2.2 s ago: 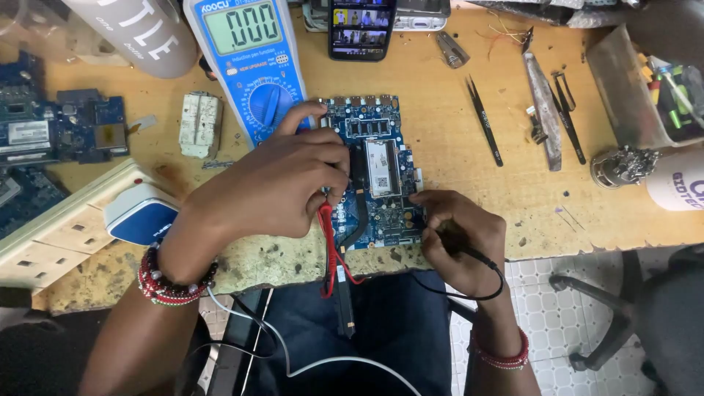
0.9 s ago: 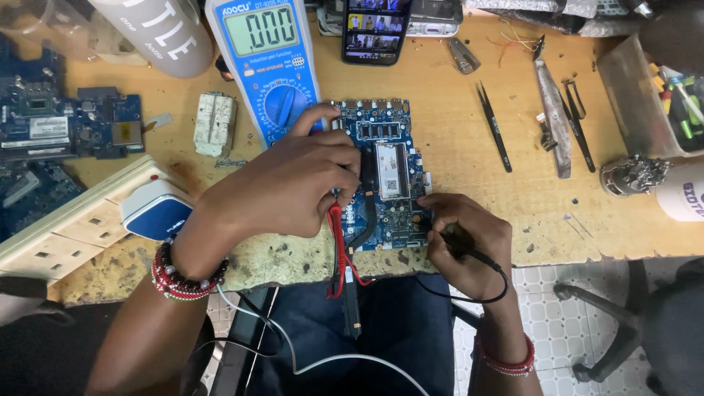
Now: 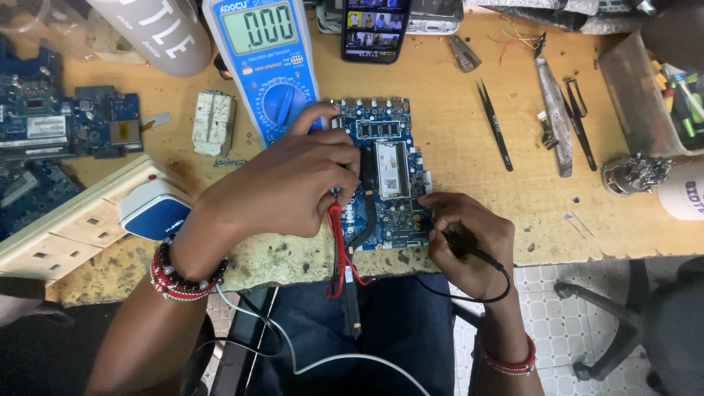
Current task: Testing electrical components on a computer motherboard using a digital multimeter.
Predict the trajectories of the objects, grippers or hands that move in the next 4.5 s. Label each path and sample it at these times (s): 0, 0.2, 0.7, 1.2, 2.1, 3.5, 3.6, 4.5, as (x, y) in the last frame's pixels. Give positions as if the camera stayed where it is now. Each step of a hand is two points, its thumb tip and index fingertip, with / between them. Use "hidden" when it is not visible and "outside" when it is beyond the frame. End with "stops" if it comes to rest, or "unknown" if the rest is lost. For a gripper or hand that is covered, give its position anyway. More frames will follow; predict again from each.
black multimeter probe: (459, 243) (458, 243) (458, 243) (458, 242) (459, 241) (463, 239) (464, 239) (466, 209)
right hand: (435, 229)/(437, 234) (435, 229)/(437, 233) (433, 228)/(436, 230) (436, 230)/(437, 232) (435, 228)/(438, 230) (439, 223)/(442, 230) (441, 221)/(445, 232) (448, 206)/(446, 202)

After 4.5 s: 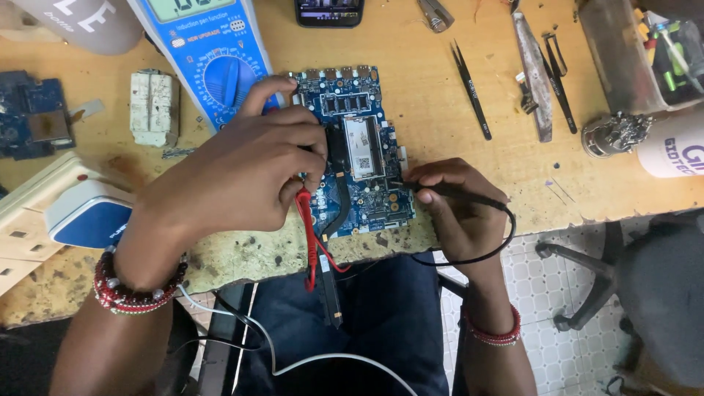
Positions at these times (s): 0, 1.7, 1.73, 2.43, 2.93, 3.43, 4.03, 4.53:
black multimeter probe: (442, 190) (429, 203) stops
right hand: (423, 188)/(421, 184) (409, 198)/(405, 198) stops

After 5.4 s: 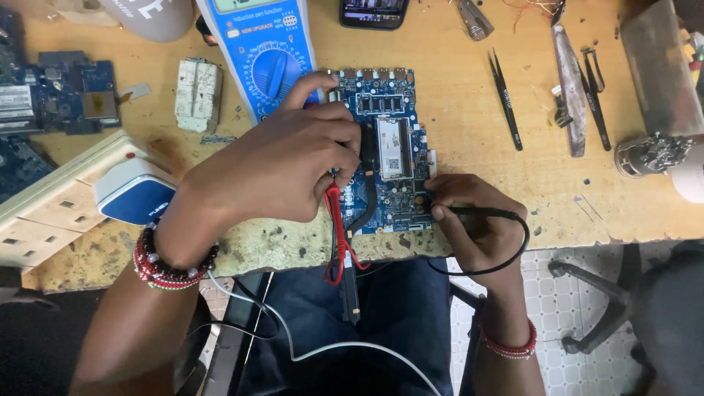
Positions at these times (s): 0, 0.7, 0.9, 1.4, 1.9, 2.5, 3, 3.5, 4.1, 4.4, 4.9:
black multimeter probe: (456, 210) (457, 211) (455, 211) (451, 212) (452, 214) (454, 215) (454, 216) (452, 218) (446, 221) stops
right hand: (435, 205)/(430, 205) (436, 203)/(433, 208) (436, 204)/(431, 208) (432, 206)/(431, 207) (432, 207)/(431, 210) (434, 206)/(431, 211) (434, 208)/(432, 212) (430, 211)/(430, 216) (426, 215)/(427, 215) stops

